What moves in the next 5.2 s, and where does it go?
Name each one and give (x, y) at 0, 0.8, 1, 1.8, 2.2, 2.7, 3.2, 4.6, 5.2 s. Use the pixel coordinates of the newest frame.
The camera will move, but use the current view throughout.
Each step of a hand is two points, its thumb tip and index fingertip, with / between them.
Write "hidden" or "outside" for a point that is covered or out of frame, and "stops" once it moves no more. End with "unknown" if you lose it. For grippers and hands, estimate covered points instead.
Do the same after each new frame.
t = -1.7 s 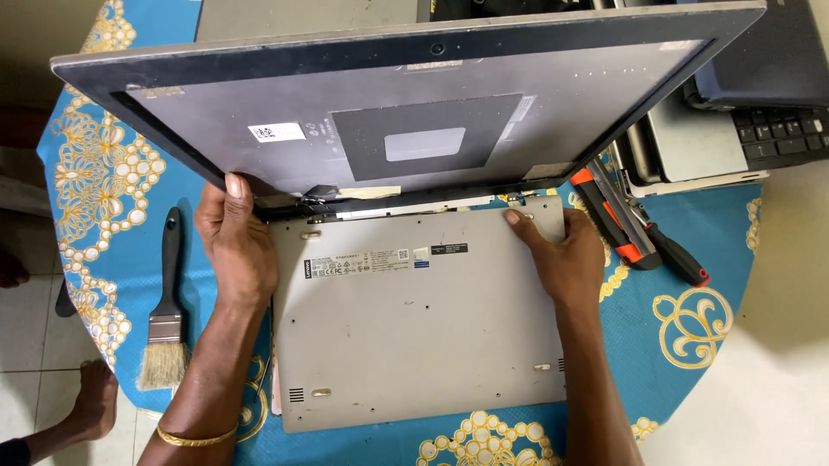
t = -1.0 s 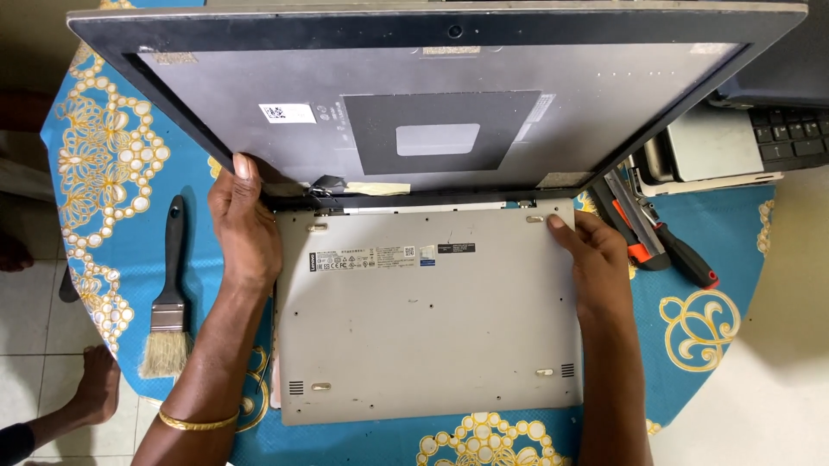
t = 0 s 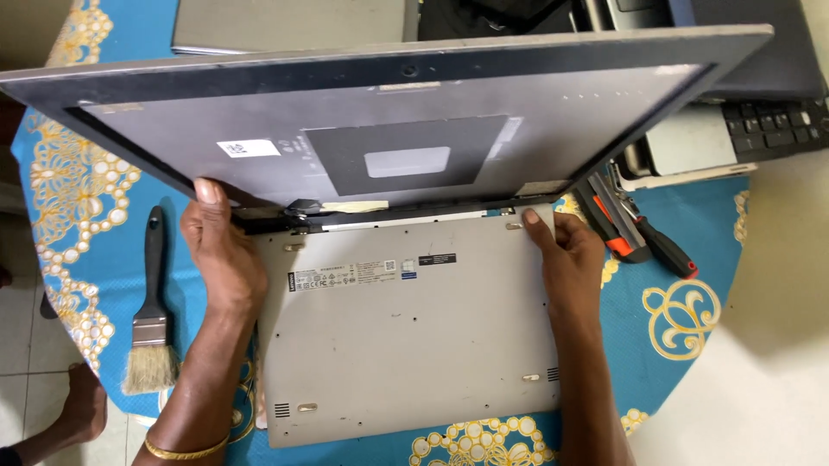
gray laptop lid with black bezel: (404, 145) (419, 149) (411, 118) (405, 104) (433, 116) (436, 117) (432, 95) (451, 76) (408, 45)
silver laptop base with labelled bottom cover: (412, 326) (420, 335) (420, 330) (414, 334) (413, 338) (411, 332) (412, 327) (408, 284) (390, 232)
left hand: (204, 187)/(232, 205) (238, 209)/(250, 189) (222, 228)/(230, 209) (247, 242)/(253, 220) (234, 247)/(223, 220) (212, 247)/(208, 210) (228, 254)/(230, 212) (231, 202)/(228, 171) (214, 154)/(205, 113)
right hand: (532, 223)/(535, 228) (534, 226)/(576, 262) (535, 220)/(566, 257) (540, 219)/(545, 234) (558, 218)/(569, 249) (555, 212)/(557, 229) (559, 216)/(583, 260) (534, 306)/(534, 254) (514, 254)/(512, 192)

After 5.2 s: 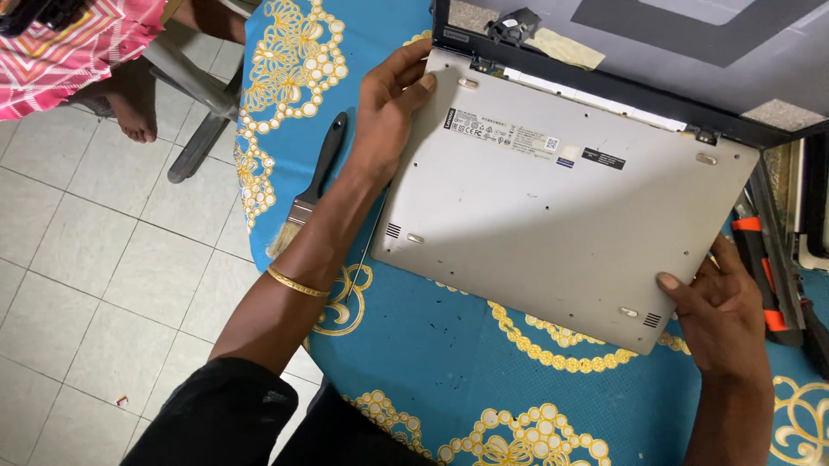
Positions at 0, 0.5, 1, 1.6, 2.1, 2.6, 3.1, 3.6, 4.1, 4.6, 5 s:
gray laptop lid with black bezel: (674, 32) (688, 57) (654, 26) outside (557, 203) (585, 182) (593, 191) (585, 225) (583, 220) (591, 212) (638, 199)
silver laptop base with labelled bottom cover: (549, 210) (578, 216) (581, 205) (578, 191) (574, 310) (584, 304) (629, 320) (631, 362) (666, 337) stops
left hand: (431, 79)/(437, 41) (438, 73)/(444, 37) (431, 70)/(432, 41) (420, 69)/(418, 20) (429, 78)/(432, 64) (421, 87)/(438, 71) (472, 105)/(448, 51) (477, 121)/(477, 49) (511, 92)/(480, 75) (525, 333)/(586, 230) (516, 260)/(596, 233)
right hand: (664, 279)/(684, 218) (642, 332)/(685, 225) (649, 316)/(677, 249) (630, 342)/(685, 261) (631, 340)/(676, 298) (628, 344)/(647, 281) (644, 351)/(668, 293) (696, 348)/(704, 315) (699, 307)/(687, 298) (713, 279)/(728, 267) outside/(779, 287)

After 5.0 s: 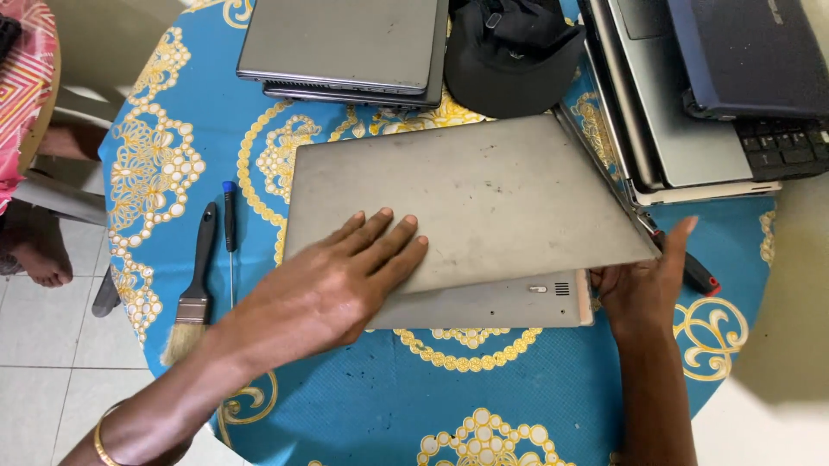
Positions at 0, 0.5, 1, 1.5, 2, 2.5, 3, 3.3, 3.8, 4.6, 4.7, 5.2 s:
gray laptop lid with black bezel: (460, 201) (479, 100) (488, 103) (448, 70) (495, 114) (479, 131) (486, 110) (466, 78) (467, 63) (479, 76) (485, 87) (476, 82)
silver laptop base with labelled bottom cover: (466, 306) (424, 239) (437, 248) (440, 256) (450, 240) (428, 244) (425, 248) (422, 262) (449, 257) (449, 233) (449, 233) (445, 242)
left hand: (371, 289)/(421, 244) (363, 103)/(332, 110) (381, 93)/(364, 95) (378, 27)/(339, 35) (390, 96)/(349, 103) (368, 127)/(321, 144) (371, 103)/(336, 107) (387, 69)/(347, 64) (379, 49)/(339, 54) (363, 62)/(360, 60) (332, 50)/(341, 75) (385, 71)/(345, 72)
right hand: (688, 218)/(609, 233) (525, 264)/(567, 226) (545, 279)/(588, 240) (579, 267)/(608, 244) (577, 247)/(595, 227) (557, 262)/(582, 247) (564, 271)/(574, 259) (569, 291)/(567, 280) (585, 289)/(604, 257) (580, 257)/(603, 230) (578, 255)/(599, 230) (554, 260)/(602, 231)

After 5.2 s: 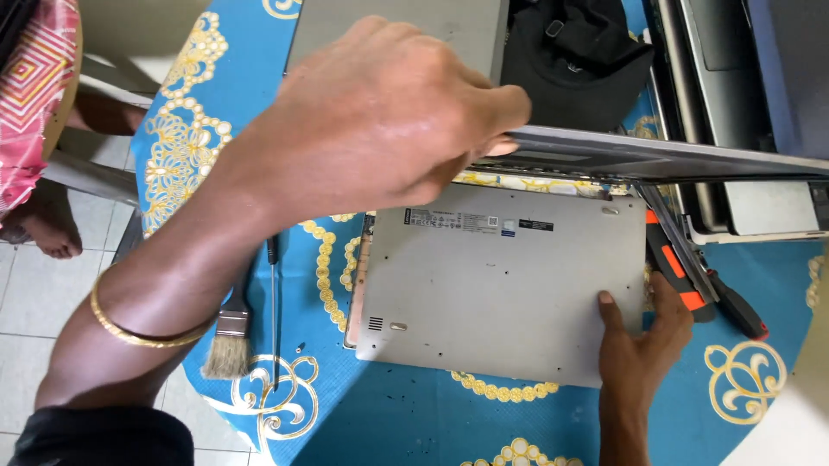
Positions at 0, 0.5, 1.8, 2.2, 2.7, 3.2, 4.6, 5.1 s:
gray laptop lid with black bezel: (596, 155) (572, 154) (494, 282) (490, 274) (499, 281) (485, 257) (429, 35) (429, 35)
silver laptop base with labelled bottom cover: (503, 281) (497, 281) (515, 397) (515, 397) (515, 397) (515, 397) (504, 291) (493, 287)
left hand: (485, 125)/(448, 129) (460, 113)/(452, 122) (422, 370)/(434, 351) (390, 300)/(345, 239) (391, 327)/(353, 266) (345, 284)/(328, 237) (410, 382)/(381, 287) (369, 233)/(340, 203)
right hand: (605, 299)/(658, 274) (466, 226)/(486, 185) (638, 337)/(667, 300) (592, 318)/(641, 279) (608, 309)/(647, 267) (618, 281)/(636, 244) (613, 287)/(638, 247) (601, 239)/(631, 220)

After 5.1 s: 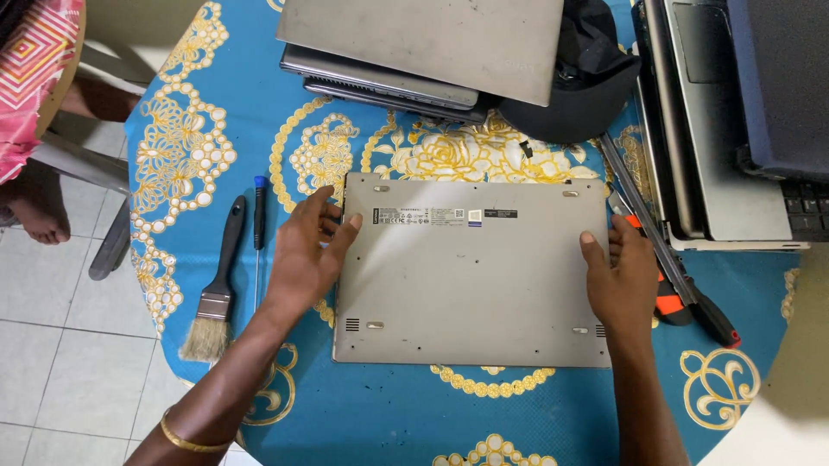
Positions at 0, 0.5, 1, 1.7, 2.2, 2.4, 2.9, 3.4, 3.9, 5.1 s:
silver laptop base with labelled bottom cover: (474, 272) (470, 277) (480, 297) (466, 307) (466, 313) (472, 314) (476, 315) (468, 313) (499, 252) (499, 288)
left hand: (358, 219)/(331, 189) (355, 190)/(362, 180) (338, 205)/(337, 170) (364, 231)/(329, 189) (332, 220)/(317, 199) (337, 233)/(309, 205) (339, 230)/(309, 203) (308, 197)/(316, 204) (331, 242)/(347, 231) (267, 86)/(264, 84)
right hand: (585, 237)/(615, 221) (626, 234)/(627, 235) (658, 279)/(678, 236) (597, 281)/(668, 234) (608, 295)/(647, 259) (625, 296)/(648, 275) (639, 270)/(643, 266) (692, 252)/(674, 279) (750, 193)/(701, 177) (614, 381)/(624, 347)

